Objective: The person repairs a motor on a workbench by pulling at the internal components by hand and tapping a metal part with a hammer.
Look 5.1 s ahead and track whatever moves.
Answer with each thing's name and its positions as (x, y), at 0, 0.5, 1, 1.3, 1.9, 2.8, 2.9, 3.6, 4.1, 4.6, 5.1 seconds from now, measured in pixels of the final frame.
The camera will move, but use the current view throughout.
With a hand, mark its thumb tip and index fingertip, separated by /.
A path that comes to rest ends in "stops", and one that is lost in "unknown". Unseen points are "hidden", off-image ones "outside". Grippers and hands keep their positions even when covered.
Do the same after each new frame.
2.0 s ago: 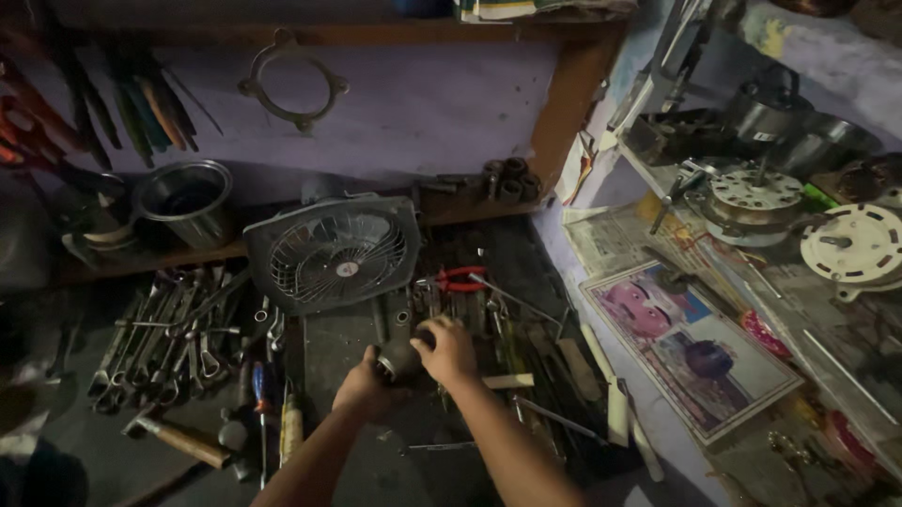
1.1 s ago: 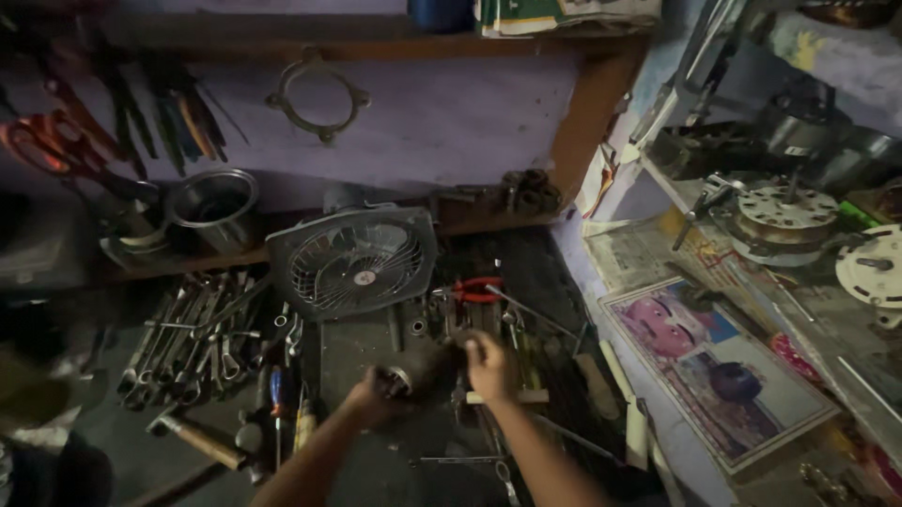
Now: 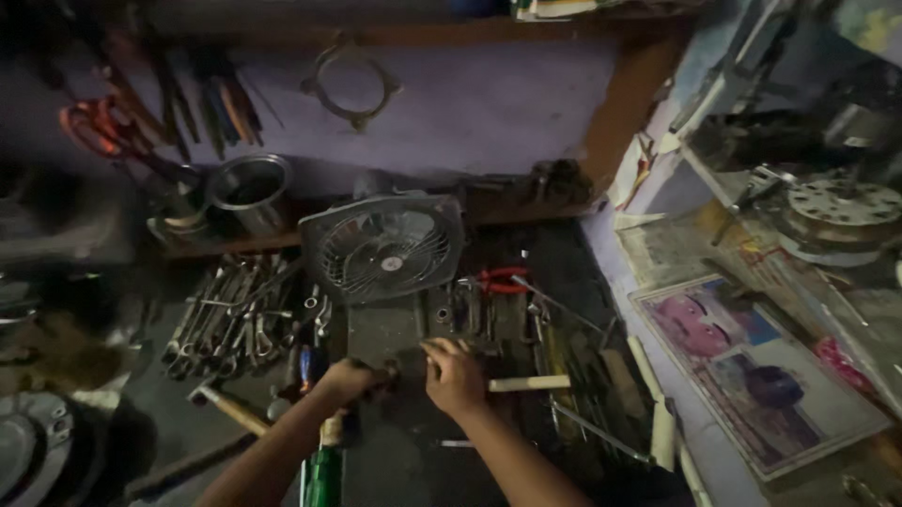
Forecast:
cylindrical motor rotor with shaft: (411, 372) (386, 375) (393, 367) (394, 371) (390, 375) (390, 380) (388, 383) (397, 372) (398, 373) (384, 379) (389, 379)
left hand: (383, 382)/(368, 385) (403, 401)/(369, 376) (405, 397)/(370, 348) (398, 391)/(376, 352) (392, 394)/(363, 354) (390, 396)/(364, 356) (391, 392)/(371, 359) (395, 401)/(371, 362) (402, 394)/(368, 352) (376, 372)/(375, 364) (382, 382)/(385, 373)
right hand: (429, 358)/(424, 344) (399, 356)/(388, 340) (408, 369)/(409, 336) (388, 386)/(390, 346) (384, 400)/(372, 361) (386, 391)/(377, 358) (371, 407)/(363, 370) (395, 362)/(399, 324) (393, 408)/(388, 362) (362, 399)/(367, 349) (364, 408)/(375, 351)

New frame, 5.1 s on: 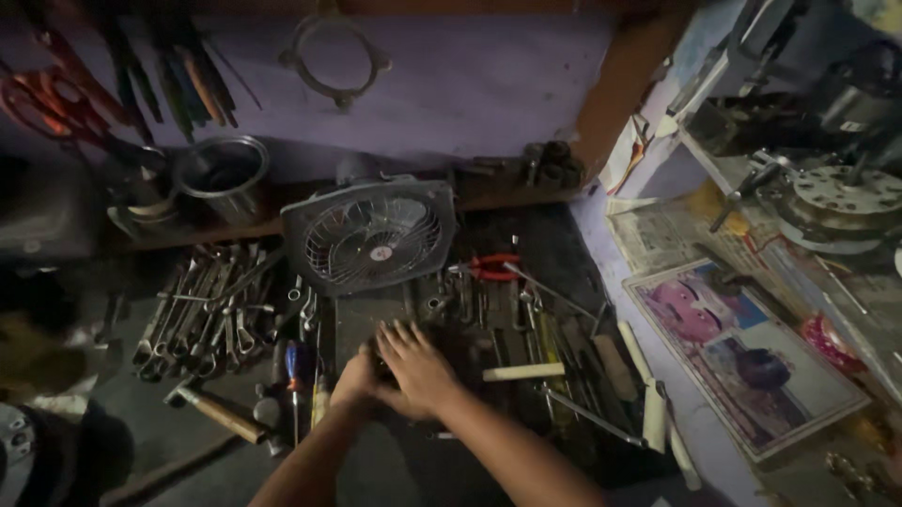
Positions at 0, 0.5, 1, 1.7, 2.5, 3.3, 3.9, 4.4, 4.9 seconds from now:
cylindrical motor rotor with shaft: (393, 359) (396, 360) (396, 356) (398, 361) (404, 352) (401, 339) (405, 348) (397, 357) (399, 344)
left hand: (385, 361)/(387, 352) (378, 349)/(387, 361) (393, 368)/(378, 344) (395, 371)/(374, 341) (401, 375)/(368, 333) (404, 373)/(375, 319) (404, 374)/(365, 325) (397, 367)/(373, 326) (386, 373)/(371, 317)
right hand: (369, 390)/(380, 331) (376, 389)/(386, 331) (359, 352)/(377, 310) (381, 384)/(385, 334) (404, 345)/(406, 310) (410, 345)/(408, 312) (403, 349)/(411, 309) (381, 393)/(373, 344) (392, 365)/(406, 319)

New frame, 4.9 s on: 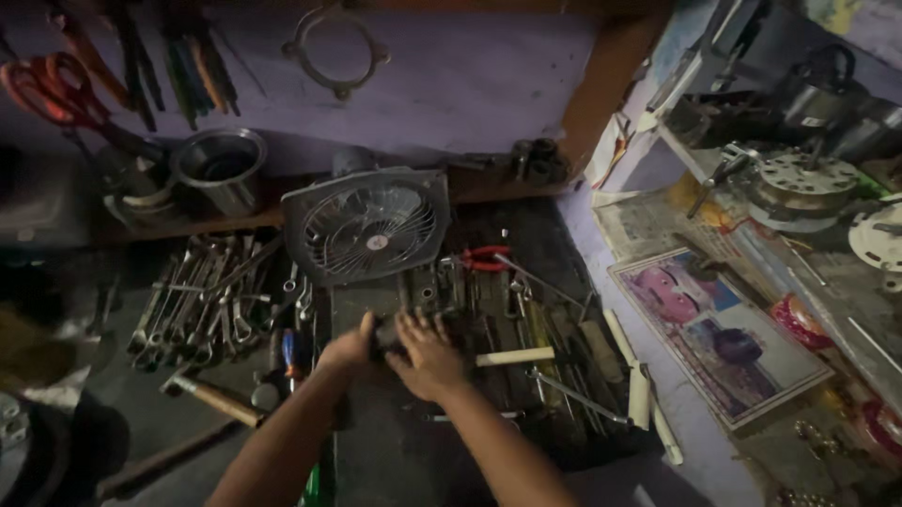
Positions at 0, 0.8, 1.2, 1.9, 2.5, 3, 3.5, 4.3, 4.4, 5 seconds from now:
small round metal bearing: hidden hidden hidden hidden hidden hidden (435, 291) (435, 296) (441, 302) (420, 303)
left hand: (380, 367)/(364, 312) (369, 342)/(355, 305) (372, 359)/(351, 311) (375, 361)/(359, 316) (384, 359)/(378, 329) (378, 350)/(356, 319) (387, 357)/(346, 319) (385, 359)/(339, 318) (384, 358)/(340, 318) (392, 354)/(376, 299)
right hand: (387, 356)/(400, 312) (361, 361)/(367, 312) (372, 371)/(367, 324) (379, 364)/(383, 317) (374, 378)/(363, 328) (403, 330)/(413, 294) (430, 303)/(442, 275) (431, 312)/(441, 265) (433, 315)/(450, 274) (412, 321)/(422, 294)

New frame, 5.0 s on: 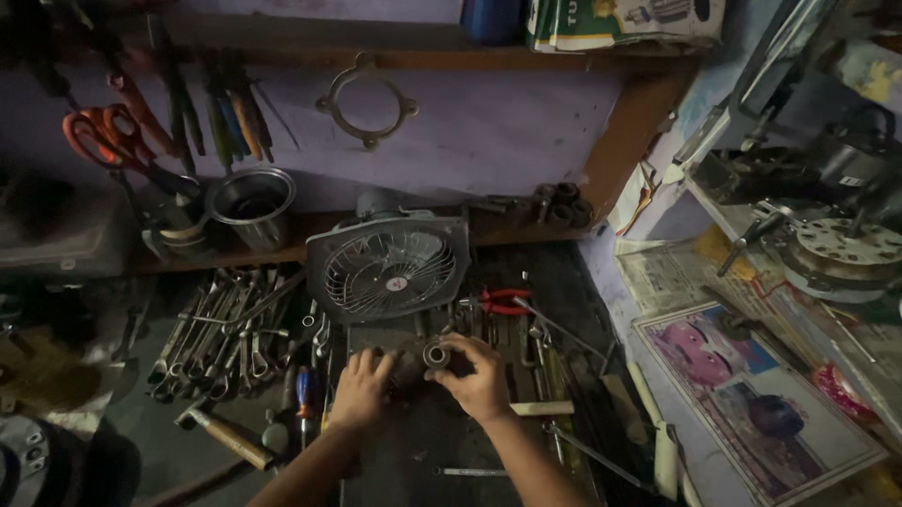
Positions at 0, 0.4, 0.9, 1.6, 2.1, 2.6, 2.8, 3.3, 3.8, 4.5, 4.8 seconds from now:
small round metal bearing: (437, 355) (429, 359) (436, 364) (430, 354) (424, 354) (337, 353) stops
left hand: (406, 403)/(393, 345) (419, 374)/(424, 354) (428, 361)/(435, 357) (415, 352)/(420, 350) (412, 352)/(419, 354) (340, 349)/(328, 351) (369, 375)/(330, 345) (427, 397)/(392, 351) (420, 396)/(388, 348) (415, 395)/(386, 356) (414, 388)/(390, 352)
right hand: (428, 372)/(439, 344) (421, 371)/(433, 345) (441, 378)/(442, 350) (436, 368)/(441, 335) (433, 368)/(435, 338) (418, 377)/(424, 351) (419, 378)/(425, 351) (437, 408)/(450, 363) (455, 369)/(465, 350) (406, 378)/(398, 367) (403, 383)/(394, 374)

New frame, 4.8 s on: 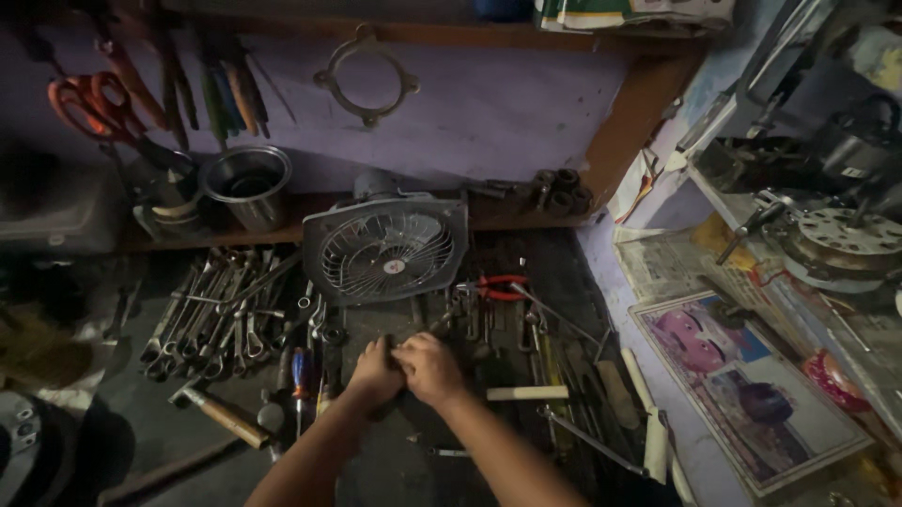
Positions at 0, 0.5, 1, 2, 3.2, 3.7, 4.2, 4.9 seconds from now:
left hand: (411, 366)/(388, 330) (412, 392)/(371, 354) (411, 390)/(380, 342) (398, 376)/(378, 347) (406, 380)/(381, 346) (410, 389)/(385, 347) (403, 382)/(382, 337) (412, 389)/(378, 342)
right hand: (402, 360)/(393, 351) (415, 342)/(412, 334) (414, 355)/(414, 330) (411, 347)/(414, 327) (392, 375)/(385, 353) (401, 361)/(413, 340) (400, 388)/(391, 357) (400, 375)/(390, 355)

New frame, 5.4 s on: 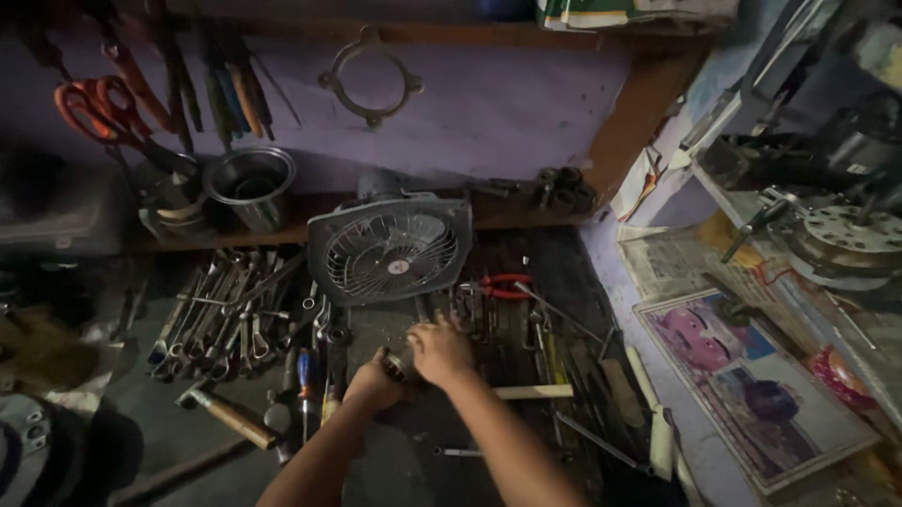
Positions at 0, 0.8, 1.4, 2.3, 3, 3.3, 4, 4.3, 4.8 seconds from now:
left hand: (414, 398)/(377, 347) (412, 397)/(367, 348) (413, 393)/(378, 347) (412, 373)/(368, 340) (401, 370)/(371, 335) (402, 372)/(373, 335) (408, 370)/(372, 342) (411, 376)/(373, 343) (404, 372)/(376, 339)
right hand: (410, 336)/(408, 330) (397, 362)/(391, 354) (405, 341)/(408, 334) (409, 329)/(412, 321) (391, 360)/(394, 336) (391, 362)/(397, 331) (409, 351)/(412, 325) (413, 350)/(415, 321) (403, 395)/(396, 356)

